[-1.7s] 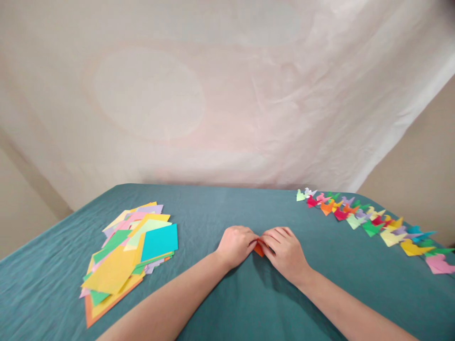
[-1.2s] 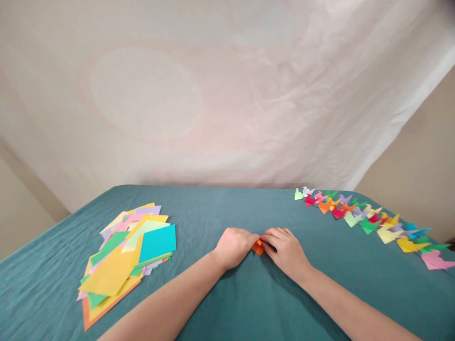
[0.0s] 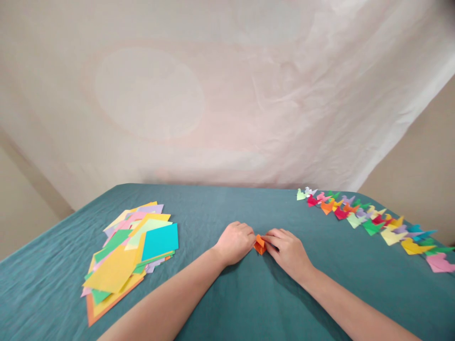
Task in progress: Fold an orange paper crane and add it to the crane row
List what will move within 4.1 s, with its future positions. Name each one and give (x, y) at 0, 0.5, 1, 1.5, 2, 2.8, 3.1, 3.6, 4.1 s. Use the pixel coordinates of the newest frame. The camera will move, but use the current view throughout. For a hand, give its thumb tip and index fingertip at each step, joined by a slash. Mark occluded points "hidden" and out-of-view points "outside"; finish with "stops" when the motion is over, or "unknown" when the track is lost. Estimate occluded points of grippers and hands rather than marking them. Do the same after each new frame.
left hand: (259, 242)/(251, 244) (253, 241)/(251, 243) (254, 241)/(255, 242) (256, 242)/(250, 243) (252, 241)/(256, 242) stops

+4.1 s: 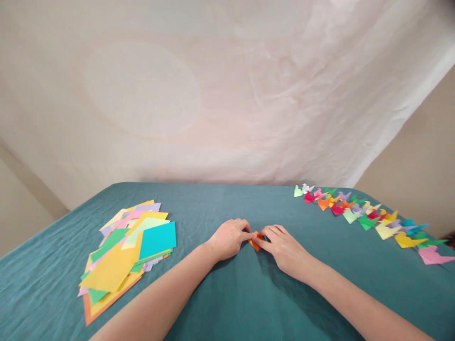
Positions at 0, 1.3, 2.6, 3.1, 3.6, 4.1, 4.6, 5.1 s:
orange folded origami paper: (256, 241) (257, 241) (259, 242) (259, 241) (257, 241) (258, 239) (259, 235) (261, 231)
left hand: (246, 239)/(255, 239) (247, 239)/(254, 239) (254, 247)/(258, 244) unknown
right hand: (269, 246)/(254, 243) (288, 267)/(253, 252) (289, 263)/(256, 257) (289, 256)/(261, 260) (263, 238)/(263, 235) (258, 245)/(262, 237) (259, 243)/(262, 242) (264, 237)/(266, 242)

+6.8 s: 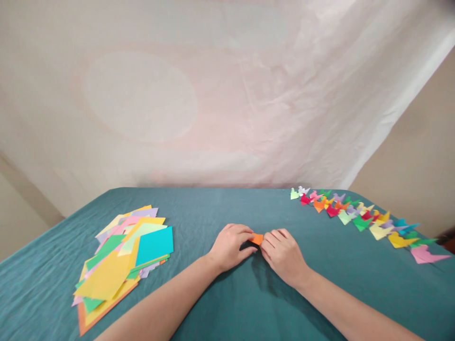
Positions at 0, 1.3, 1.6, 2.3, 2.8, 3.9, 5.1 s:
right hand: (263, 244)/(264, 250) (264, 244)/(266, 247) (263, 246)/(266, 249) (262, 248)/(265, 251) (262, 248)/(265, 251) (261, 244)/(261, 237) (259, 241)/(259, 240)

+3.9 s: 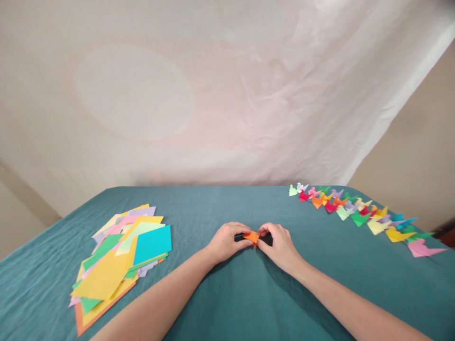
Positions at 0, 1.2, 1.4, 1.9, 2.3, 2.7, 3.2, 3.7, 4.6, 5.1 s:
left hand: (254, 244)/(255, 235) (253, 243)/(256, 235) (253, 244)/(256, 234) (249, 242)/(255, 233) (248, 237)/(248, 237) (248, 239)/(248, 240) (249, 236)/(250, 237) (248, 237)/(253, 230) (256, 264)/(256, 244) (257, 263)/(255, 246)
right hand: (259, 241)/(259, 234) (258, 238)/(258, 237) (257, 238)/(257, 236) (258, 241)/(257, 237) (256, 242)/(258, 237) (257, 242)/(258, 237) (255, 242)/(257, 237) (256, 243)/(257, 237) (257, 242)/(257, 236) (264, 233)/(258, 233)

